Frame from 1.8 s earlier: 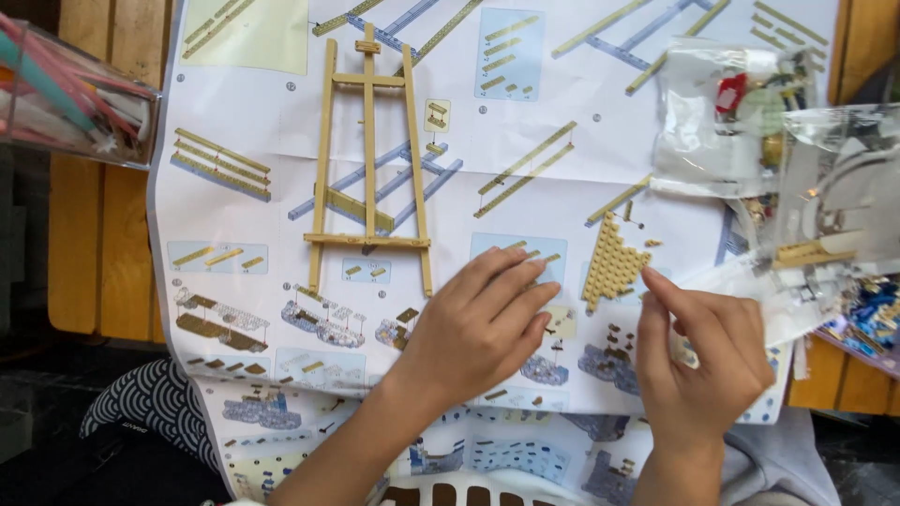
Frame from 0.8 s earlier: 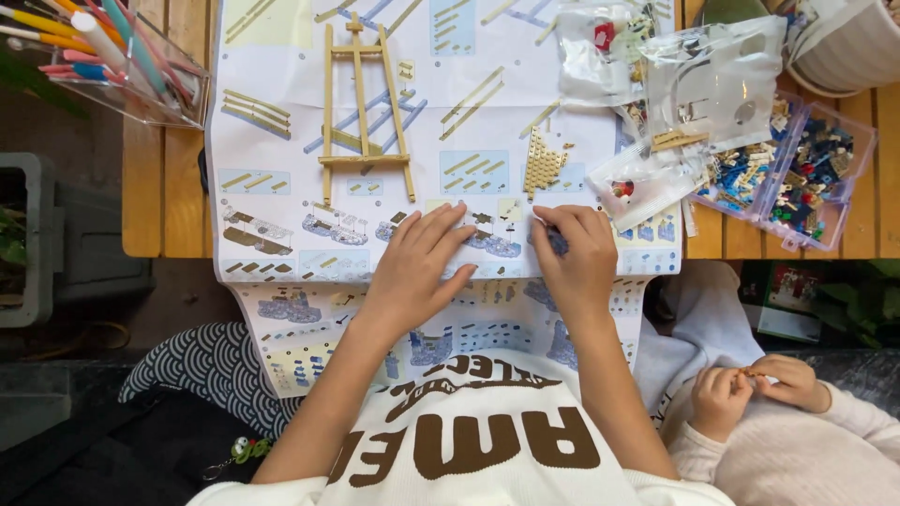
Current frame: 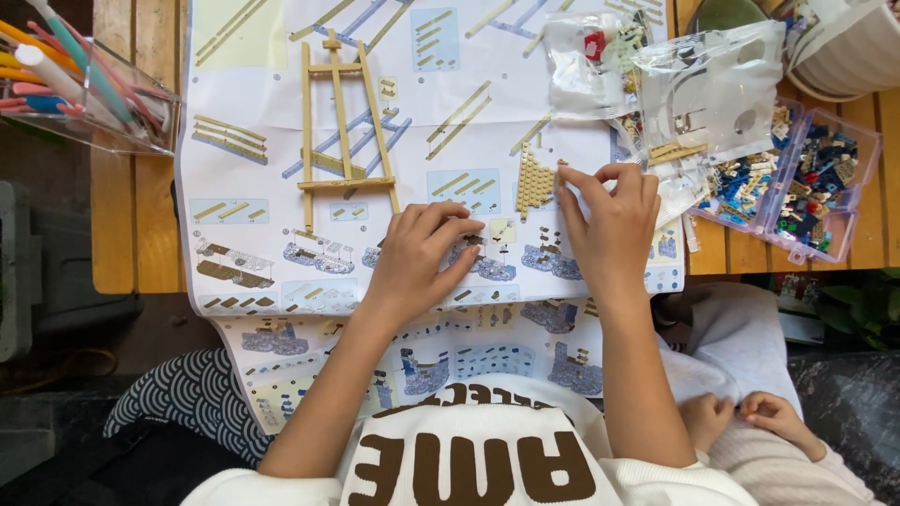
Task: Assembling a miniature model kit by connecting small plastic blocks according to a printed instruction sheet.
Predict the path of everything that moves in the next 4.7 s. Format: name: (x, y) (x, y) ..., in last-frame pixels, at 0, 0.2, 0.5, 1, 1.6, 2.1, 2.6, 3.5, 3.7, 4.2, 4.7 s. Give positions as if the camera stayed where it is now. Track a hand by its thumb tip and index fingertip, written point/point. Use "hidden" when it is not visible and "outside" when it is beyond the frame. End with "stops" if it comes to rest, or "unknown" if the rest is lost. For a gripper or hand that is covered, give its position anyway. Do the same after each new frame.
short tan plate: (554, 177) (554, 177) (539, 215) (484, 208) (488, 219) (474, 224) (479, 216) (492, 217) (495, 217) (494, 221) (486, 216)
short tan plate: (548, 180) (548, 180) (548, 180) (548, 180) (548, 180) (548, 180) (548, 180) (554, 197) (554, 197) (553, 197) (498, 212)
left hand: (476, 247)/(478, 229) (473, 246)/(476, 229) (474, 237)/(476, 224) (483, 209)/(488, 197) (485, 218)/(487, 212) (473, 222)/(472, 223) (476, 218)/(483, 211) (479, 221)/(486, 211) (482, 219)/(489, 209) (485, 229)/(489, 208) (478, 223)/(483, 196)
right hand: (568, 187)/(565, 171) (569, 186)/(571, 178) (534, 219)/(538, 204) (488, 214)/(481, 196) (488, 227)/(487, 202) (560, 193)/(559, 175) (551, 190)/(553, 166) (555, 197)/(563, 189) (556, 195)/(562, 190) (557, 195)/(559, 192) (502, 206)/(501, 205)

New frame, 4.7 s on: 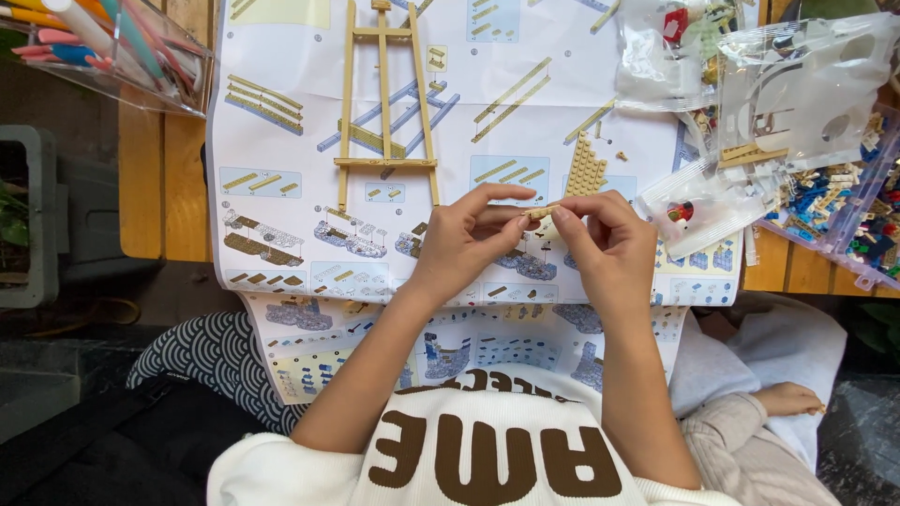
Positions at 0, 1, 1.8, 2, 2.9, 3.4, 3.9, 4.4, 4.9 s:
short tan plate: (533, 214) (531, 225) (536, 233) (534, 232) (528, 234) (527, 230) stops
short tan plate: (547, 211) (539, 221) (543, 228) (541, 227) (533, 234) stops
left hand: (530, 225)/(537, 195) (523, 232)/(524, 205) (526, 239)/(535, 218) (525, 238)/(534, 217) (531, 243)/(530, 211) (531, 239)/(531, 206) (532, 234)/(534, 206) (531, 233)/(534, 207) (540, 234)/(538, 215)
right hand: (556, 208)/(555, 206) (549, 217)/(552, 206) (551, 228)/(555, 215) (548, 229)/(552, 217) (539, 230)/(531, 221) (539, 224)/(532, 217) (542, 221)/(531, 218) (541, 220)/(532, 217) (544, 223)/(538, 218)

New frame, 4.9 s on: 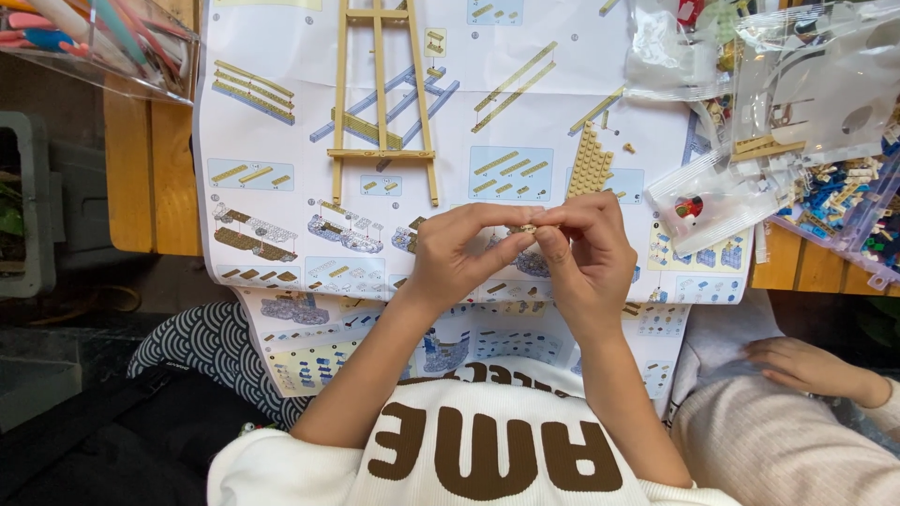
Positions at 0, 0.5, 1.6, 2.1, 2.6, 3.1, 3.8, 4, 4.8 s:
short tan plate: (522, 229) (528, 233) (547, 230) (539, 222) (535, 221) (534, 217) (545, 236) (550, 236) (500, 215)
short tan plate: (529, 229) (534, 233) (554, 228) (547, 222) (544, 222) (542, 218) (552, 236) (556, 235) (506, 215)
left hand: (541, 235)/(538, 216) (537, 238)/(538, 225) (532, 228)/(544, 221) (530, 229)/(535, 219) (521, 220)/(530, 215) (524, 216)/(532, 216) (538, 249)/(541, 219) (544, 240)/(556, 223) (497, 220)/(497, 215)
right hand: (545, 223)/(539, 217) (538, 233)/(536, 222) (546, 228)/(546, 214) (540, 221)/(542, 213) (533, 222)/(540, 210) (533, 216)/(537, 209) (545, 241)/(551, 224) (547, 238)/(551, 222) (649, 162)/(659, 147)

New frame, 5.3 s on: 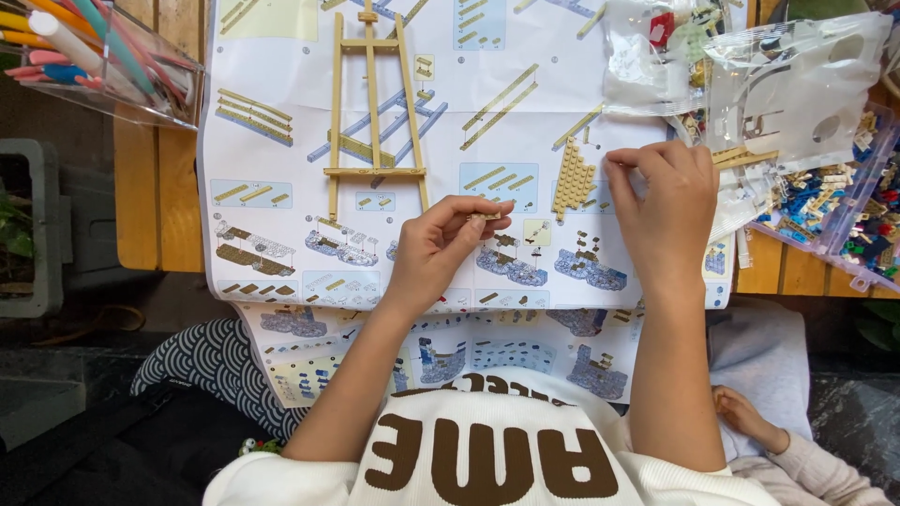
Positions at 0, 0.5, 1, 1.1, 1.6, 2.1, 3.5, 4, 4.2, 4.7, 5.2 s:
short tan plate: (489, 216) (484, 216) (495, 228) (496, 228) (507, 235) (497, 207) hidden hidden hidden (488, 190) (463, 177)
short tan plate: (495, 216) (489, 216) (500, 228) (502, 227) (513, 233) (502, 205) hidden hidden hidden (491, 189) (469, 176)
tiny tan block: (607, 159) (518, 220) (510, 224) (510, 225) (518, 231) (506, 197) hidden hidden hidden hidden (476, 171)
left hand: (485, 221)/(504, 210) (483, 219)/(502, 207) (489, 231)/(504, 210) (492, 234)/(505, 212) (498, 242)/(512, 217) (494, 209)/(507, 192) (483, 153)/(495, 152) (488, 131)/(501, 128) (488, 148)/(503, 137) (473, 167)/(494, 164) (469, 179)/(471, 168)
right hand: (617, 160)/(613, 155) (522, 227)/(524, 209) (512, 232)/(526, 207) (511, 235)/(527, 210) (514, 244)/(529, 218) (503, 215)/(514, 195) unknown

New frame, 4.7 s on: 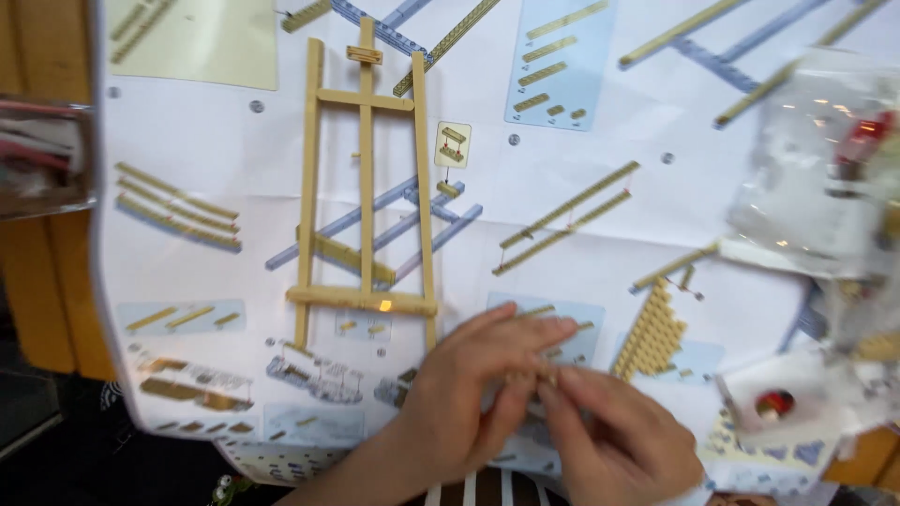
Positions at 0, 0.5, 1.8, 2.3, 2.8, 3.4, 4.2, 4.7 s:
short tan plate: (540, 374) (505, 375) (517, 380) (512, 372) (516, 369) (525, 372) (559, 359) (561, 354)
short tan plate: (546, 375) (516, 377) (521, 380) (519, 373) (523, 370) (528, 372) (568, 361) (571, 356)
tiny tan block: hidden (528, 337) (533, 340) (534, 339) (532, 335) (559, 327) (585, 311) (585, 311)
left hand: (527, 376)/(559, 358) (517, 406)/(523, 381) (511, 385)/(513, 373) (511, 376)/(511, 369) (512, 380)/(512, 372) (517, 375)/(518, 366) (541, 356)/(557, 347) (540, 353)/(546, 342)
right hand: (551, 381)/(565, 373) (525, 375)/(542, 350) (545, 390)/(548, 369) (545, 391)/(548, 369) (547, 387)/(549, 367) (569, 375)/(573, 355) (626, 377)/(637, 363) (632, 384)/(645, 373)

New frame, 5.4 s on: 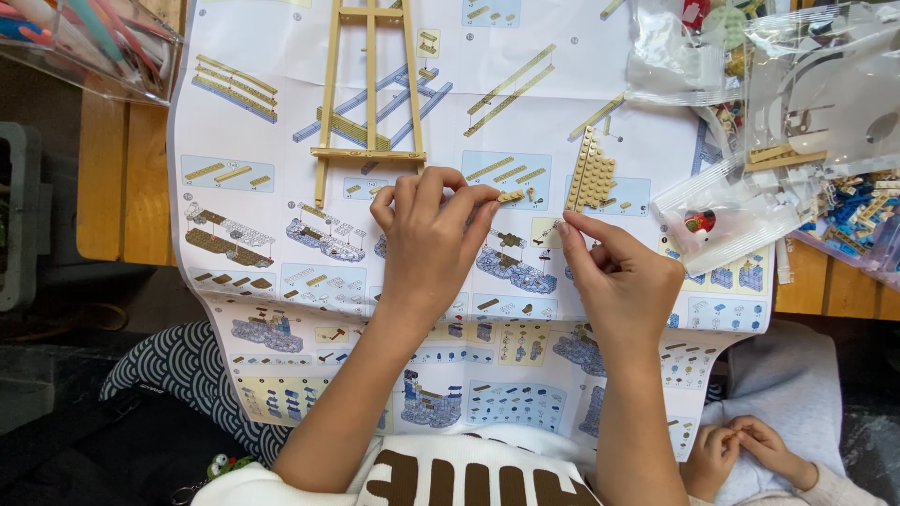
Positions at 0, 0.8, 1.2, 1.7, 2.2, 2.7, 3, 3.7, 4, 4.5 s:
short tan plate: (508, 197) (507, 198) (507, 199) (502, 204) (500, 207) (500, 207) (500, 206) (491, 203) (484, 204) (483, 206)
short tan plate: (515, 195) (514, 197) (515, 198) (509, 203) (506, 205) (506, 207) (506, 206) (498, 203) (491, 202) (490, 204)
long thin tan plate: (579, 169) (579, 169) (579, 169) (579, 169) (571, 176) (575, 168) (582, 166) (584, 186) (572, 198) (570, 205)
left hand: (495, 202)/(488, 200) (494, 206)/(488, 197) (494, 205)/(489, 198) (490, 213)/(492, 199) (488, 211)/(491, 201) (486, 212)/(489, 202) (487, 209)/(484, 203) (478, 210)/(481, 201) (474, 209)/(479, 201) (471, 210)/(476, 203)
right hand: (571, 226)/(575, 212) (577, 227)/(579, 213) (594, 233)/(589, 217) (572, 207)/(584, 159) (562, 215)/(570, 166) (575, 188)/(566, 158) (604, 165)/(570, 152) (642, 198)/(593, 185) (590, 207)/(584, 201) (562, 215)/(571, 204)

